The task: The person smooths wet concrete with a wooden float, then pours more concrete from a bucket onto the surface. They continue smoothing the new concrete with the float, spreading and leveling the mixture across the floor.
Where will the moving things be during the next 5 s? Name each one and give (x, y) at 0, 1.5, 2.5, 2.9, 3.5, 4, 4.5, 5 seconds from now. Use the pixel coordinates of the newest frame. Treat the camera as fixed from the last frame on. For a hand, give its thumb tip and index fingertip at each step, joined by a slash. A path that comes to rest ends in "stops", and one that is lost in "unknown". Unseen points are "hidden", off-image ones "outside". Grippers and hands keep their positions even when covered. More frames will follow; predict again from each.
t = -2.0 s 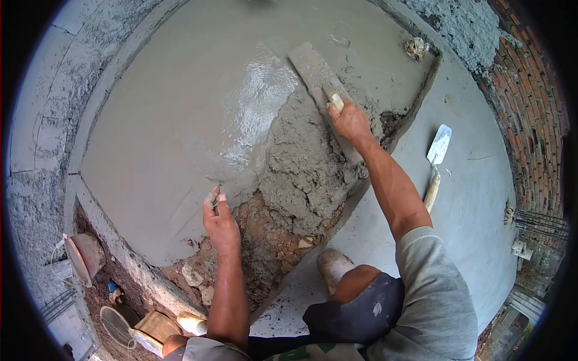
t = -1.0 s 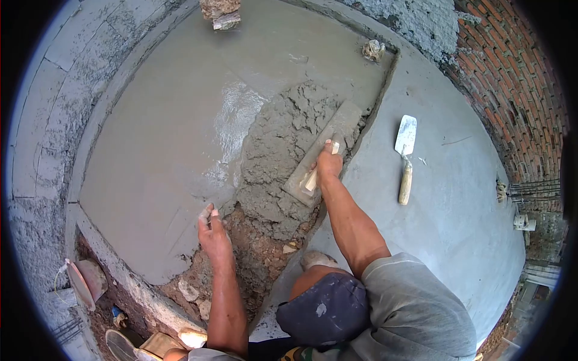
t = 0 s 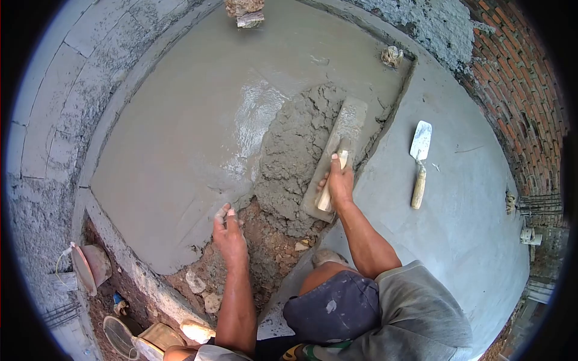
wooden concrete float: (336, 158) (363, 130) (356, 141) (358, 122) (306, 116) (352, 108) (359, 128) (373, 115)
left hand: (230, 211)/(228, 205) (226, 199)/(225, 196) (236, 206)/(236, 203) (235, 207)/(235, 205) (248, 191)/(246, 186) (257, 196)/(255, 193) (251, 193)/(249, 191) (249, 183)/(248, 182)
right hand: (334, 152)/(332, 162) (371, 121)/(362, 131) (364, 134)/(358, 143) (364, 113)/(359, 122) (302, 111)/(306, 124) (352, 103)/(359, 110) (361, 120)/(361, 132) (374, 105)/(373, 119)

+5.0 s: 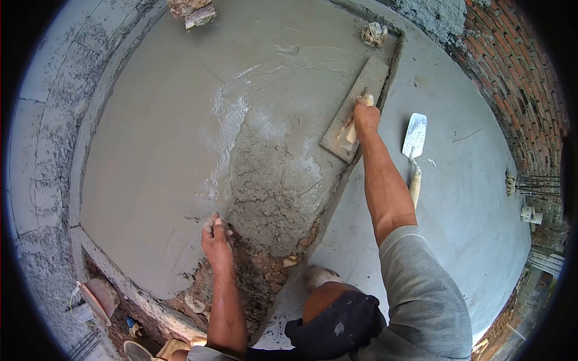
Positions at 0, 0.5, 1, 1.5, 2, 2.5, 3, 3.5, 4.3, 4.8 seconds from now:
wooden concrete float: (356, 109) (359, 98) (362, 92) (353, 96) (265, 118) (318, 108) (332, 138) (274, 168) (207, 215) (244, 138)
left hand: (219, 220)/(218, 215) (230, 226)/(229, 222) (215, 230)/(215, 226) (224, 237)/(224, 232) (220, 234)/(222, 229) (212, 238)/(213, 233) (200, 239)/(202, 233) (195, 247)/(197, 240) (195, 259)/(194, 249) (198, 243)/(198, 236)
right hand: (357, 98)/(356, 113) (358, 90)/(356, 100) (362, 80)/(360, 92) (351, 87)/(350, 96) (263, 118)/(272, 126) (321, 110)/(325, 116) (331, 148)/(332, 150) (281, 187)/(286, 184) (227, 235)/(226, 215) (262, 148)/(268, 132)

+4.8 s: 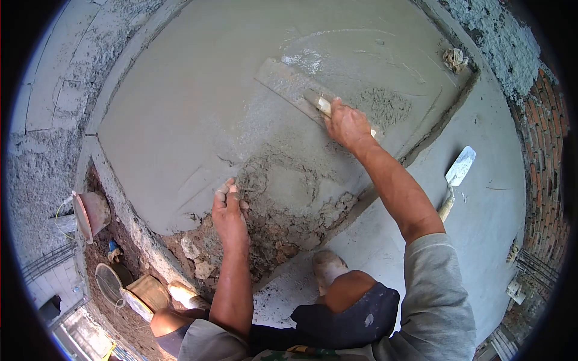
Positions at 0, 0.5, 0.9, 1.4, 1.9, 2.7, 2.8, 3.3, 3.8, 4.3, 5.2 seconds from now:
wooden concrete float: (314, 101) (417, 93) (402, 113) (291, 90) (308, 62) (418, 115) (415, 120) (401, 121) (416, 106) (358, 84) (424, 96)
left hand: (232, 187)/(233, 180) (245, 195)/(245, 189) (242, 190)/(242, 184) (229, 199)/(231, 194) (234, 193)/(235, 188) (241, 190)/(240, 185) (239, 191)/(239, 186) (246, 192)/(247, 186) (254, 194)/(255, 189) (252, 201)/(252, 195) (259, 200)/(260, 194)
right hand: (329, 117)/(339, 105) (418, 84)/(427, 93) (406, 102)/(406, 114) (291, 91)/(306, 92) (318, 67)/(325, 63) (422, 109)/(426, 119) (420, 112)/(424, 123) (405, 120)/(412, 130) (420, 101)/(421, 108) (359, 83)/(368, 87) (426, 87)/(431, 98)

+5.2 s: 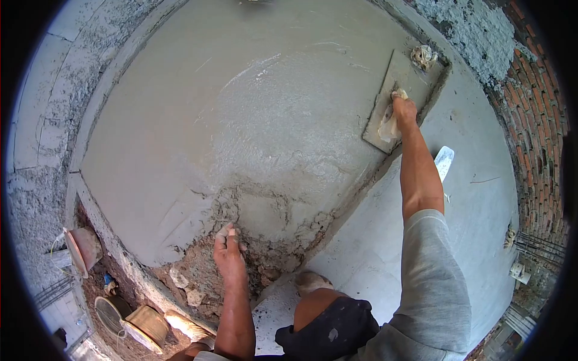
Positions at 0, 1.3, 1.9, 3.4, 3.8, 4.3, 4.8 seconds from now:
wooden concrete float: (393, 101) (400, 115) (368, 91) (308, 89) (221, 214) (342, 102) (288, 162)
left hand: (230, 231)/(232, 225) (239, 222)/(240, 215) (229, 227)/(231, 222) (228, 233)/(230, 227) (224, 227)/(227, 220) (209, 248)/(211, 240) (202, 233)/(204, 225)
right hand: (394, 91)/(401, 102) (406, 107)/(408, 115) (374, 88)/(384, 95) (309, 83)/(321, 86) (230, 224)/(234, 209) (346, 105)/(359, 104) (294, 166)/(308, 164)

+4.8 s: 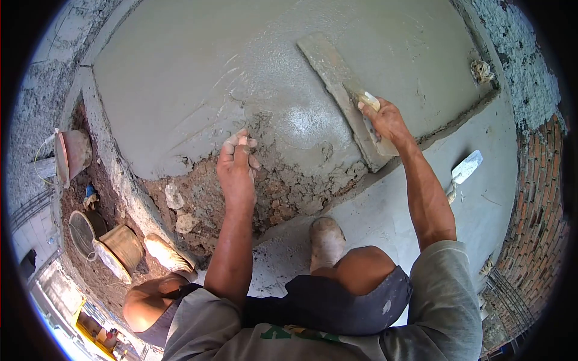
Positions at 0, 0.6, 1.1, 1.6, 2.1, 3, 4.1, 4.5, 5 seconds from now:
wooden concrete float: (350, 99) (266, 154) (272, 172) (293, 136) (296, 96) (352, 122) (328, 56) (318, 174) (320, 64)
left hand: (242, 140)/(245, 132) (197, 138)/(201, 131) (205, 168)/(205, 159) (152, 205)/(153, 194) (175, 218)/(175, 208) (189, 206)/(190, 197) (208, 196)/(208, 187) (212, 184)/(213, 176) (211, 176)/(212, 166)
right hand: (358, 105)/(366, 109) (278, 169)/(290, 163) (286, 191)/(290, 171) (317, 144)/(321, 122) (305, 95)/(326, 91) (373, 139)/(383, 117) (343, 67)/(361, 56) (343, 175)/(340, 157) (339, 72)/(354, 65)

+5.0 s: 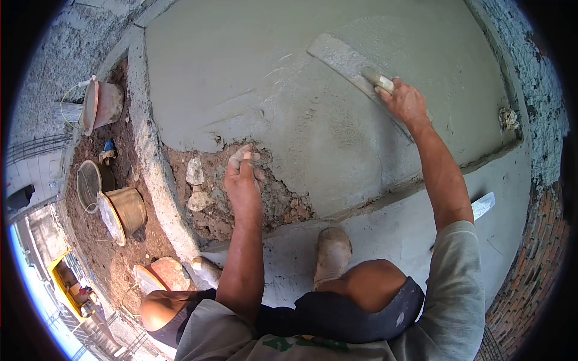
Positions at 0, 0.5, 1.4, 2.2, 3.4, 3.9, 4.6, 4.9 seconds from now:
wooden concrete float: (367, 81) (350, 102) (443, 116) (365, 106) (448, 141) (351, 94) (406, 62) (452, 90)
left hand: (246, 154)/(248, 147) (229, 170)/(232, 163) (235, 165)/(238, 158) (226, 153)/(229, 147) (197, 178)/(197, 169) (228, 157)/(226, 147) (285, 138)/(282, 131) (293, 135)/(289, 128)
right hand: (382, 92)/(396, 89) (354, 103)/(367, 113) (445, 117)/(455, 125) (367, 107)/(376, 114) (460, 130)/(453, 140) (358, 100)/(370, 99) (414, 63)/(421, 65) (455, 86)/(462, 94)

